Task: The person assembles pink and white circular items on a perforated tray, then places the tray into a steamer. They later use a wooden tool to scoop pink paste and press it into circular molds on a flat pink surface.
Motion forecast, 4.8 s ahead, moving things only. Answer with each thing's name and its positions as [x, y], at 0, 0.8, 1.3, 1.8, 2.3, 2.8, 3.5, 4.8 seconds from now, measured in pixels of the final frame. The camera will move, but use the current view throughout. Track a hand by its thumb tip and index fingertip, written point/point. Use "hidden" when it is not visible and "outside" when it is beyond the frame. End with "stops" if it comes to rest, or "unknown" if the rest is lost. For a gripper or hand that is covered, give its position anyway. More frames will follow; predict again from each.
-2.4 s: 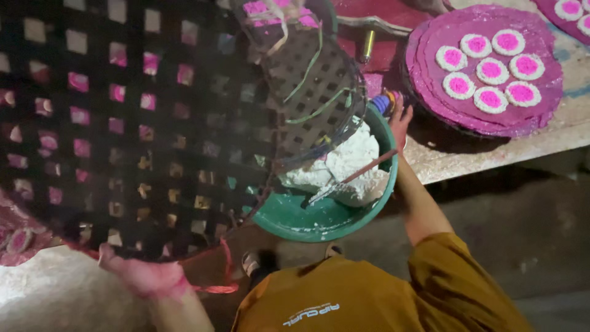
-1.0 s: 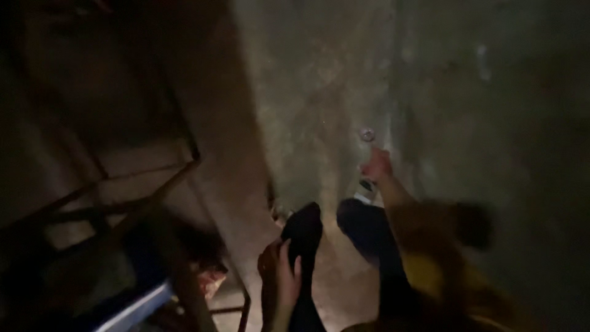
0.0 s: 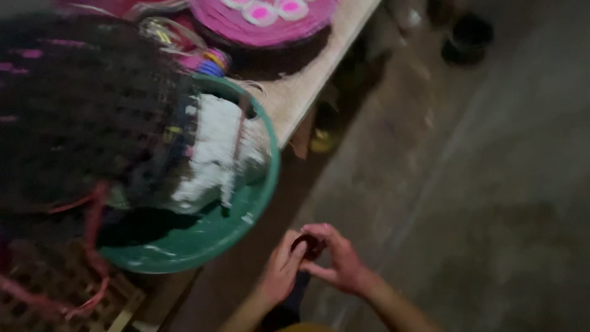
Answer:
black woven tray with red string handle: [69, 115] [258, 42] [275, 58] outside outside outside outside outside
pink mesh sheet with eight white-rimmed rounds: [263, 9] [263, 9] [263, 9] [263, 9] [263, 9] [494, 46] [576, 13] [548, 34]
small reddish-brown cup: [308, 245] [347, 50] [362, 57] [377, 64] [394, 73] stops
left hand: [301, 249]/[307, 245] [197, 136]/[183, 131] [220, 114]/[213, 122] [483, 24]/[460, 10] [566, 87]/[566, 76] [567, 75]/[561, 71] outside [446, 84]/[440, 83]
right hand: [303, 267]/[305, 233] [358, 66]/[359, 45] [329, 40]/[331, 36] outside outside outside outside outside

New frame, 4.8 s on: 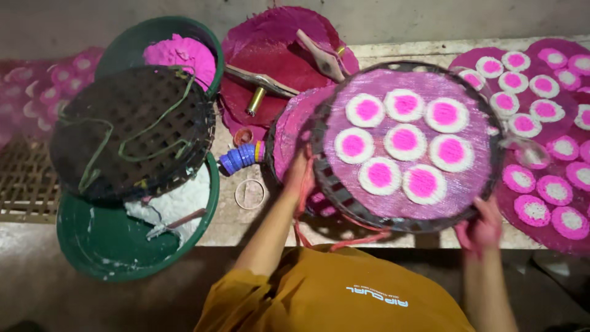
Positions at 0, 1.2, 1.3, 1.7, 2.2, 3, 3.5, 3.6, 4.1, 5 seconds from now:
black woven tray with red string handle: [407, 148] [357, 146] stops
black woven tray with green string handles: [132, 129] [132, 129] [132, 129] [132, 129] [132, 129] [132, 129] [132, 129] [132, 129] [132, 129] [129, 117]
small blue cup: hidden hidden hidden [298, 150] [302, 154] [243, 112] [297, 190] [292, 192] [301, 185] [301, 177]
small blue cup: hidden hidden hidden [298, 140] [310, 148] [327, 91] stops
small blue cup: hidden hidden hidden [296, 134] [316, 147] [335, 88] [342, 86] [363, 92] [420, 160] [404, 154]
left hand: [306, 153]/[311, 150] [247, 156]/[238, 141] [254, 160]/[239, 145] [311, 149]/[296, 135] [296, 144]/[296, 134] [267, 132]/[227, 103] [299, 192]/[308, 173] [302, 195]/[311, 179] [307, 192]/[315, 178] [94, 175]/[71, 177]
right hand: [477, 198]/[476, 178] [439, 150]/[433, 145] [436, 150]/[431, 145] [349, 159]/[345, 135] [318, 132]/[314, 126] [339, 86]/[335, 83] [354, 82]/[351, 74] [375, 87]/[370, 79] [432, 147]/[430, 132] [197, 93]/[205, 85]

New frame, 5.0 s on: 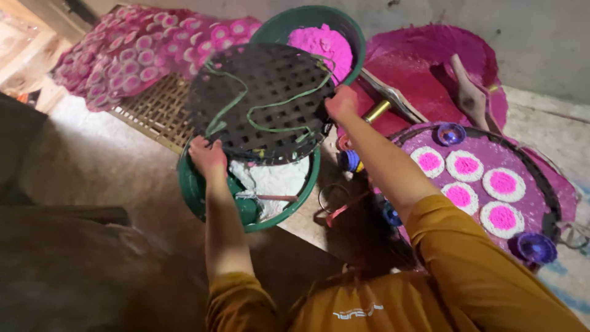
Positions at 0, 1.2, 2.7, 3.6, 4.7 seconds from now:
black woven tray with green string handles: [263, 100] [505, 208] [490, 197] stops
pink mesh sheet with ten white-rimmed rounds: outside outside outside outside [510, 194]
left hand: [218, 139]/[201, 135] [414, 240]/[393, 217] outside outside [376, 162]/[375, 141]
right hand: [327, 95]/[335, 90] outside outside outside outside

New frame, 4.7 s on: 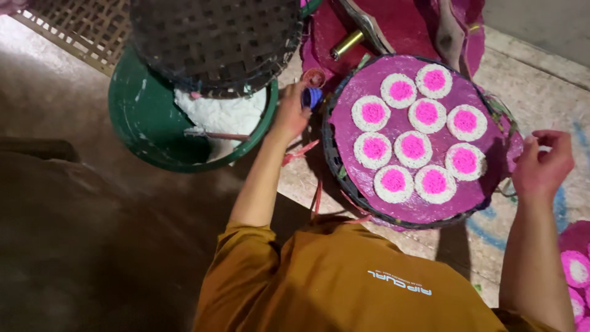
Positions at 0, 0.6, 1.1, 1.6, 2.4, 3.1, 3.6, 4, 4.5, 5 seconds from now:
dark tightly woven tray with blue rim: [217, 23] [217, 23] [217, 23] [217, 23] [217, 23] [216, 20] [314, 41] [413, 138] [414, 142] [414, 144]
small blue cup: [309, 98] [314, 87] [337, 118] [349, 194] [352, 187] [352, 187] [352, 187] hidden hidden hidden
small blue cup: hidden [320, 85] [357, 92] [360, 78] [360, 78] [360, 78] hidden hidden hidden hidden
small blue cup: hidden [326, 84] [363, 88] [383, 76] [482, 149] [482, 136] hidden hidden hidden hidden
left hand: [307, 107]/[306, 83] [332, 100]/[319, 71] [345, 142]/[334, 77] [348, 213]/[351, 159] [225, 91]/[194, 65] [159, 54]/[128, 51] [227, 57]/[215, 25] [320, 121]/[320, 98] [320, 125]/[320, 105] [571, 258]/outside
right hand: [531, 140]/[533, 139] [472, 131]/[475, 124] [371, 84]/[372, 80] [402, 78]/[403, 66] [512, 151]/[522, 140] [474, 135]/[477, 128] [522, 128]/[508, 101] [508, 183]/[524, 167] [497, 188]/[521, 174] outside

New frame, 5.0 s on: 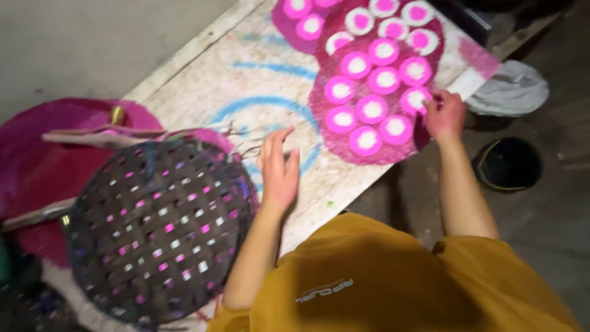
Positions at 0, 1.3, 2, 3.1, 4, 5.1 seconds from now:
maroon mesh sheet with ten pink-rimmed rounds: [373, 101] [283, 114] [140, 242] [108, 265] stops
small reddish-brown cup: [90, 264] [90, 264] [90, 264] hidden [100, 250] [73, 233]
small yellow cup: hidden hidden hidden hidden [104, 271] [124, 330]
small magenta cup: hidden hidden hidden hidden [107, 260] [139, 308]
left hand: [293, 155]/[285, 135] [187, 113]/[179, 110] [85, 288]/[70, 293] [125, 259]/[96, 246] [113, 263]/[85, 259] [146, 324]/[110, 314]
right hand: [423, 103]/[428, 94] [334, 37]/[338, 39] [192, 160]/[194, 149] [220, 131]/[221, 129] [213, 141]/[216, 140] [77, 253]/[57, 257]

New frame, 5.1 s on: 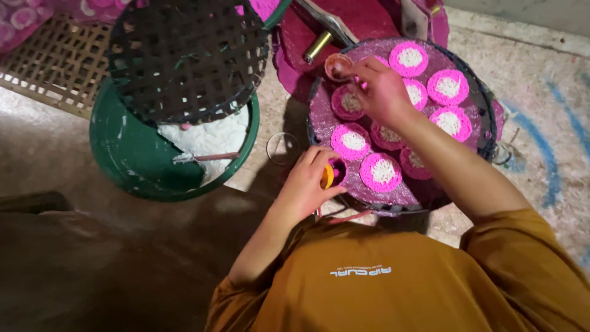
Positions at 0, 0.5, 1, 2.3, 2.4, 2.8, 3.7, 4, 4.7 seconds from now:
dark open-weave tray with blue rim: [189, 53] [189, 53] [189, 53] [168, 47] [167, 41] [390, 78] [399, 136] [412, 140] [412, 140]
small reddish-brown cup: [338, 66] [329, 74] [329, 74] [329, 74] [329, 74] [329, 74] [329, 74] hidden hidden
small yellow cup: [326, 175] [371, 174] [473, 159] [467, 160] stops
left hand: [344, 191]/[338, 157] [383, 202]/[380, 124] [348, 214]/[344, 151] [112, 86]/[97, 82] [107, 80]/[95, 70] [265, 85]/[258, 67] [309, 143]/[299, 124] [334, 135]/[318, 111] [559, 185]/[555, 175]
right hand: [352, 89]/[345, 76] [382, 173]/[378, 161] [489, 159]/[494, 145] [496, 142]/[502, 132] [486, 138]/[490, 129] [504, 132]/[492, 112] [465, 176]/[497, 155] [511, 193]/[544, 171] outside

